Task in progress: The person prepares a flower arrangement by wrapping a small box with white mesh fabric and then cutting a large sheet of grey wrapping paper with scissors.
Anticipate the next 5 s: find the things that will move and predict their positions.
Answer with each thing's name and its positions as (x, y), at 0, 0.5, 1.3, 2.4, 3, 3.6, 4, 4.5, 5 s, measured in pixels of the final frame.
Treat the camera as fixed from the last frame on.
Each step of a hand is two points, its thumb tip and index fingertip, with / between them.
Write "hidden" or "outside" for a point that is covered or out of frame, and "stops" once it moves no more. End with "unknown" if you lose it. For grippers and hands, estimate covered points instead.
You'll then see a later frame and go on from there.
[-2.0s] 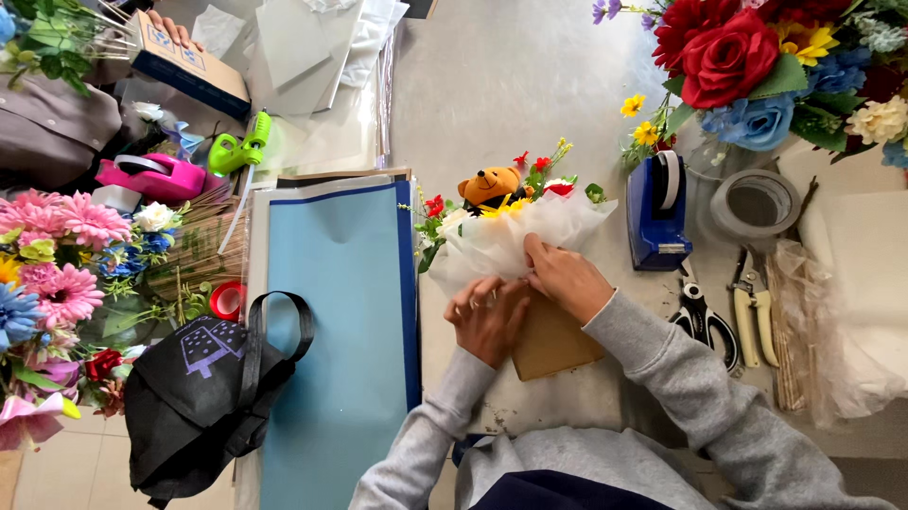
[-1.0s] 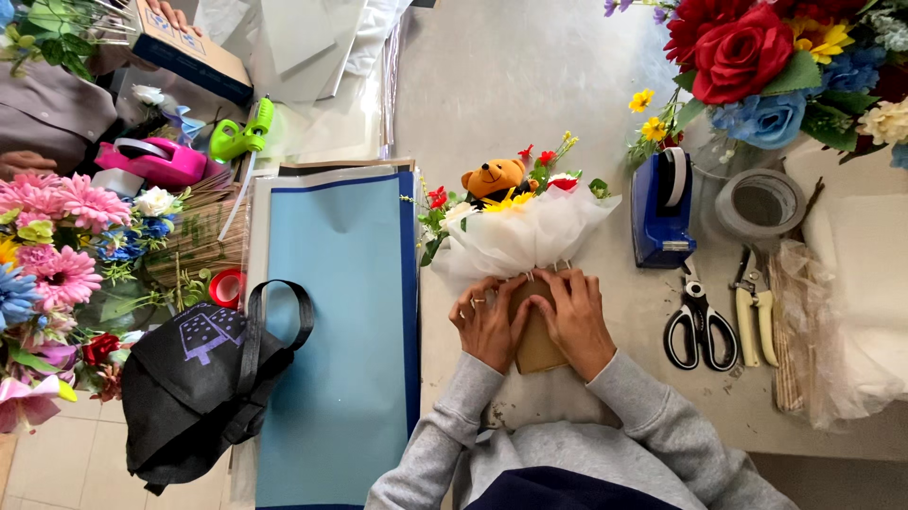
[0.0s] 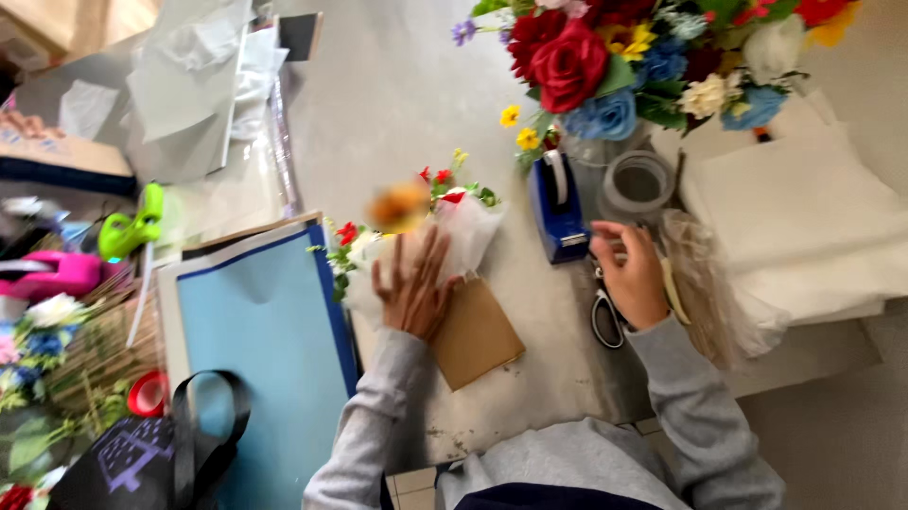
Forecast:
strip of clear tape: hidden hidden (600, 317) (607, 337) (539, 342) (453, 309) (447, 303) stops
left hand: (460, 279)/(448, 236) (542, 255)/(590, 259) (572, 238)/(589, 247) (585, 256)/(588, 255) (462, 324)/(460, 316) (398, 345)/(382, 348) (392, 336)/(380, 343) stops
right hand: (598, 234)/(598, 222) (573, 232)/(581, 231) (622, 379)/(624, 393) (632, 401)/(628, 411) (632, 376)/(617, 375) (501, 275)/(511, 235) (493, 271)/(511, 238) stops

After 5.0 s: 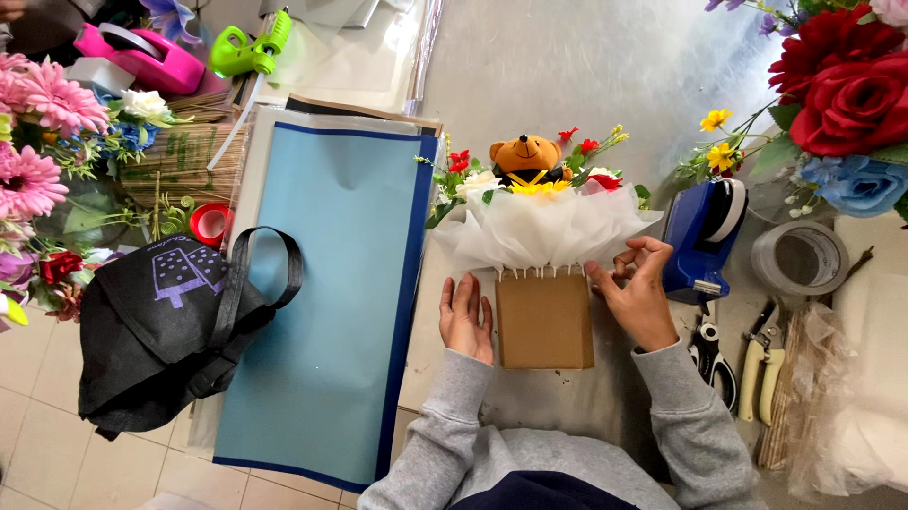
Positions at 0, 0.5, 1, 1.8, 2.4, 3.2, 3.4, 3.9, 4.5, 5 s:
left hand: (470, 278)/(451, 279) (476, 271)/(451, 273) (486, 269)/(456, 271) (514, 265)/(493, 264) (515, 264)/(495, 266) (531, 264)/(481, 261) (535, 265)/(489, 262) (537, 261)/(485, 259) (530, 269)/(470, 260) (535, 253)/(452, 246)
right hand: (593, 264)/(633, 247) (585, 259)/(620, 253) (585, 258)/(621, 251) (587, 255)/(625, 248) (588, 258)/(626, 249) (578, 261)/(622, 250) (583, 261)/(623, 252) (579, 263)/(619, 253) (575, 273)/(618, 254) (570, 275)/(613, 258)

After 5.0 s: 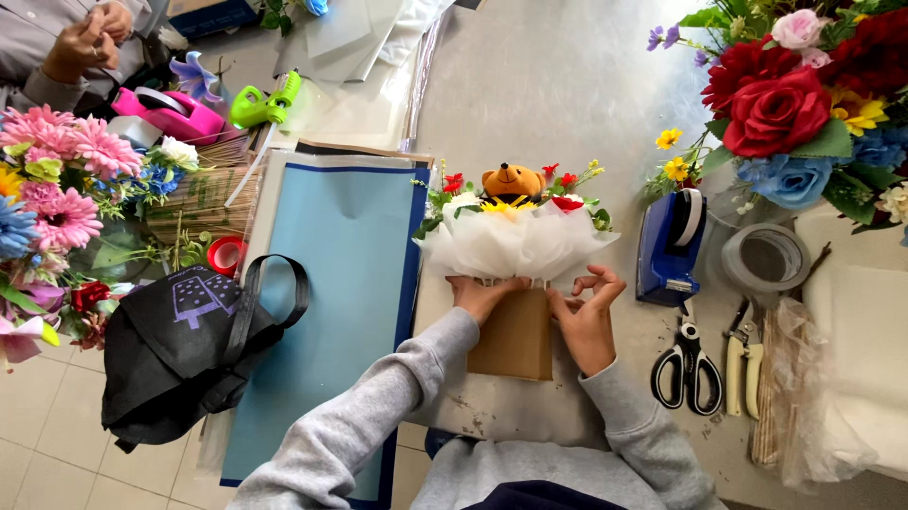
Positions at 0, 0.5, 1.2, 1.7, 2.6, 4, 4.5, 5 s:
teddy bear flower box with white mesh: (514, 261) (510, 263) (512, 262) (516, 269) (507, 262) (509, 257) (512, 250) (522, 148)
left hand: (516, 265)/(445, 269) (528, 278)/(459, 265) (531, 288)/(477, 276) (500, 294)/(487, 299) (506, 283)/(477, 286) (508, 265)/(471, 259) (498, 282)/(497, 267) (419, 386)/(361, 354)
right hand: (555, 290)/(594, 271) (546, 292)/(584, 274) (541, 286)/(583, 270) (570, 296)/(591, 265) (559, 303)/(547, 283) (569, 298)/(567, 260) (566, 333)/(560, 315) (568, 202)/(571, 211)

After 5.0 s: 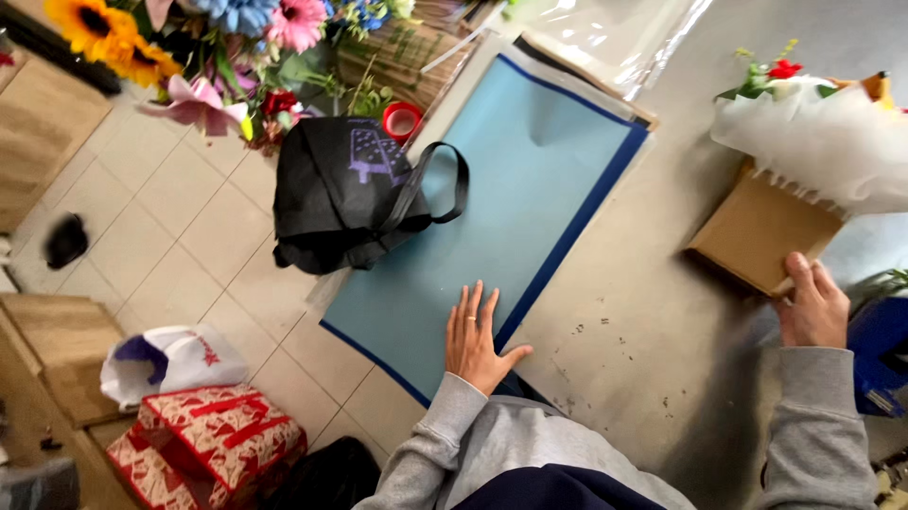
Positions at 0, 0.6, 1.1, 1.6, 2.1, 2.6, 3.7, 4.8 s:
teddy bear flower box with white mesh: (802, 173) (697, 262) stops
light blue wrapping paper with dark blue border: (482, 227) (482, 227) (480, 228) (458, 214) (449, 209) (444, 213) (389, 161) (389, 161)
grey wrapping paper in clear plastic sleeve: hidden hidden hidden (552, 213) (535, 218) (535, 217) (729, 215) (523, 211)
left hand: (532, 347)/(494, 291) (503, 345)/(465, 277) (520, 338)/(482, 279) (469, 281)/(474, 265) (464, 269)/(460, 253) (460, 266)/(459, 252) (490, 291)/(499, 259) (390, 300)/(387, 292)
right hand: (794, 252)/(789, 263) (567, 262)/(564, 256) (553, 240)/(560, 244) (560, 227)/(567, 217) (535, 218)/(573, 202) (537, 201)/(553, 204) outside (614, 197)/(623, 197)

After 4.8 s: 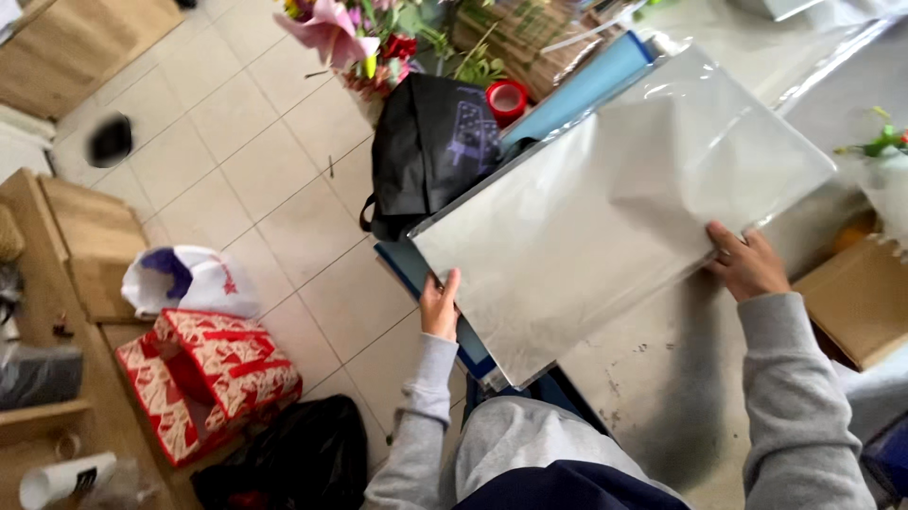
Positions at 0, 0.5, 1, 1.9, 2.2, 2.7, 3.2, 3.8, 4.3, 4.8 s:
grey wrapping paper in clear plastic sleeve: (621, 215) (614, 205) (611, 211) (616, 209) (617, 209) (614, 221) (607, 210) (602, 215) stops
left hand: (454, 271)/(449, 263) (525, 329)/(467, 282) (500, 336)/(477, 329) (461, 304)/(431, 308) (475, 261)/(441, 256) (408, 281)/(409, 294) (461, 308)/(433, 316) (442, 328)/(434, 326) (440, 329)/(428, 327) (443, 325)/(446, 314)
right hand: (714, 223)/(719, 226) (546, 259)/(545, 234) (526, 267)/(526, 239) (525, 266)/(525, 239) (528, 266)/(527, 239) (527, 271)/(525, 245) (486, 317)/(487, 304) (471, 344)/(485, 322) (477, 332)/(466, 320) (466, 339)/(474, 312)

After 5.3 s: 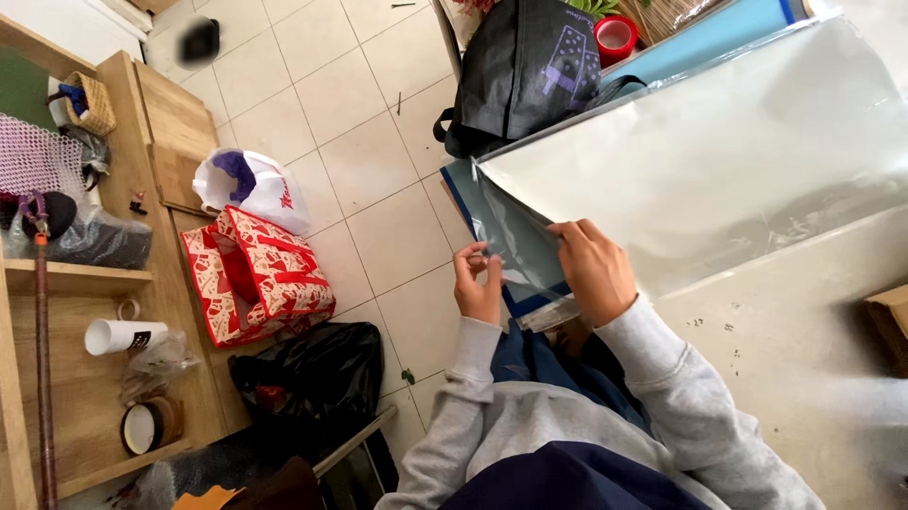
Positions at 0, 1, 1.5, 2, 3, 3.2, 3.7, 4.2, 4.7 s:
grey wrapping paper in clear plastic sleeve: (698, 173) (700, 172) (701, 171) (700, 170) (694, 167) (695, 170) (698, 172) (665, 190) (644, 193)
left hand: (494, 257)/(482, 247) (513, 242)/(506, 250) (496, 213)/(499, 189) (486, 191)/(490, 176) (577, 315)/(575, 295) (597, 328)/(574, 321) (525, 254)/(525, 243) (501, 242)/(504, 237) (504, 237)/(497, 233)
right hand: (562, 243)/(553, 235) (578, 239)/(566, 226) (576, 237)/(567, 227) (576, 242)/(564, 229) (563, 240)/(552, 230) (563, 242)/(552, 232) (542, 249)/(535, 242) (702, 200)/(696, 188) (896, 127)/outside

